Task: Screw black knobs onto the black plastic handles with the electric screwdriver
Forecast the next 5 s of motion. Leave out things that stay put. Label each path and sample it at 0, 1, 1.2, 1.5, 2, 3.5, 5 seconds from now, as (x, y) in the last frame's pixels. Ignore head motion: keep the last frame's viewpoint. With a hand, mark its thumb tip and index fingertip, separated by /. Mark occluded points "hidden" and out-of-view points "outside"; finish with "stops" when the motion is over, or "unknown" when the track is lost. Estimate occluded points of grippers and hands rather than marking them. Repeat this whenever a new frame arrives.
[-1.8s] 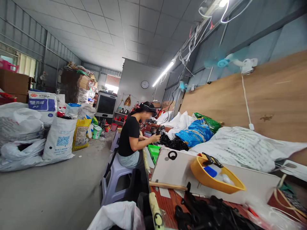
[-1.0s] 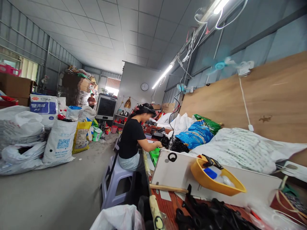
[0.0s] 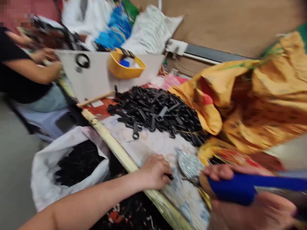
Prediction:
blue electric screwdriver: (254, 188) (236, 165) (236, 163) (236, 165) (230, 164) (223, 147) hidden
black plastic handle: (168, 176) (172, 178) (172, 178) (172, 179) (172, 179) (171, 178) (87, 156)
left hand: (174, 184)/(169, 181) (173, 182)/(169, 183) (172, 181)/(169, 183) (173, 181)/(168, 184) (172, 180)/(168, 184) (169, 176)/(170, 182) (90, 157)/(91, 157)
right hand: (300, 211)/(248, 179) (251, 193)/(221, 170) (247, 191)/(219, 169) (251, 194)/(220, 170) (253, 194)/(221, 170) (194, 167)/(189, 159) unknown

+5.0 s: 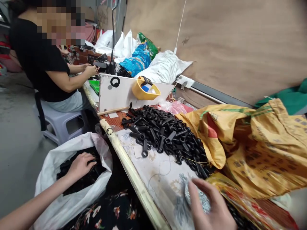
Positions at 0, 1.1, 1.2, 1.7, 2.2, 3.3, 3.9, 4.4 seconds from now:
black plastic handle: hidden (168, 178) (166, 189) (170, 200) (177, 204) (173, 196) stops
left hand: (94, 165)/(94, 165) (116, 157)/(119, 156) (125, 160)/(128, 160) (148, 177)/(154, 180) (167, 201)/(173, 202) (173, 193)/(175, 194) (173, 194)/(175, 195) (173, 196)/(175, 198)

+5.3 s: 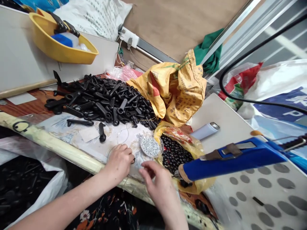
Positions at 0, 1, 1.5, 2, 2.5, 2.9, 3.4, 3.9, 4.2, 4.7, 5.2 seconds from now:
small black knob: hidden hidden hidden hidden hidden hidden hidden (141, 156) (135, 158) stops
right hand: (144, 169)/(141, 167) (167, 148)/(167, 148) (158, 141)/(155, 141) (155, 143)/(153, 146) (164, 139)/(160, 137) (174, 158)/(170, 155) (166, 150)/(168, 152) (143, 157)/(144, 155) (137, 160)/(136, 156) (137, 161)/(134, 161) (139, 161)/(135, 159)

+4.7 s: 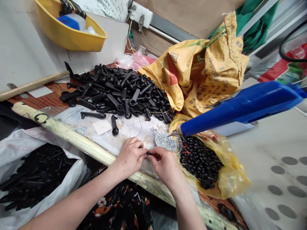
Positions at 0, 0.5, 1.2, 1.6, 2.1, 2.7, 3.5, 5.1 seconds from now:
blue electric screwdriver: (237, 110) (237, 110) (237, 110) (237, 110) (237, 110) (237, 110) (256, 139) (217, 138)
small silver screw: hidden hidden hidden (160, 139) (150, 151) hidden hidden hidden
right hand: (151, 156)/(147, 156) (153, 156)/(148, 154) (160, 139)/(159, 142) (161, 139)/(161, 144) (153, 151)/(150, 154) (154, 151)/(146, 147) (235, 138)/(237, 140) (181, 135)/(181, 134)

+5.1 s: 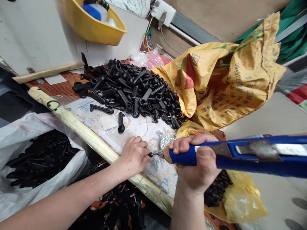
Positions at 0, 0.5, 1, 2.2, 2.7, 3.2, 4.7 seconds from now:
blue electric screwdriver: (237, 155) (226, 140) (197, 118) hidden (279, 159) stops
black plastic handle: (121, 123) (121, 123) (121, 123) (121, 123) (121, 129) (141, 147) (151, 160)
left hand: (152, 157)/(145, 160) (150, 155)/(146, 160) (148, 154)/(147, 157) (45, 170)/(49, 165) (75, 153)/(82, 150) (127, 154)/(134, 146) (152, 160)/(153, 162)
right hand: (199, 146)/(196, 144) (178, 136)/(181, 138) (163, 126)/(166, 136) unknown

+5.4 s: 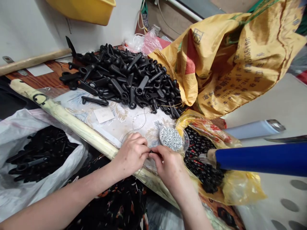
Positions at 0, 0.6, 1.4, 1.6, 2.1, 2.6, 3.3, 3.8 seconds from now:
black plastic handle: (149, 151) (151, 153) (151, 151) (150, 151) (148, 145) (148, 148) stops
small silver screw: hidden hidden hidden hidden hidden hidden (172, 132) (154, 151)
left hand: (149, 149)/(149, 155) (151, 152)/(150, 155) (149, 150)/(149, 155) (149, 151)/(149, 155) (148, 150)/(150, 152) (153, 155)/(152, 153) (151, 152)/(149, 151) (150, 150)/(148, 153)
right hand: (153, 153)/(150, 154) (156, 154)/(152, 152) (152, 154)/(151, 155) (153, 153)/(149, 153) (152, 154)/(149, 155) (165, 131)/(162, 133) (173, 132)/(173, 136) (157, 152)/(152, 150)

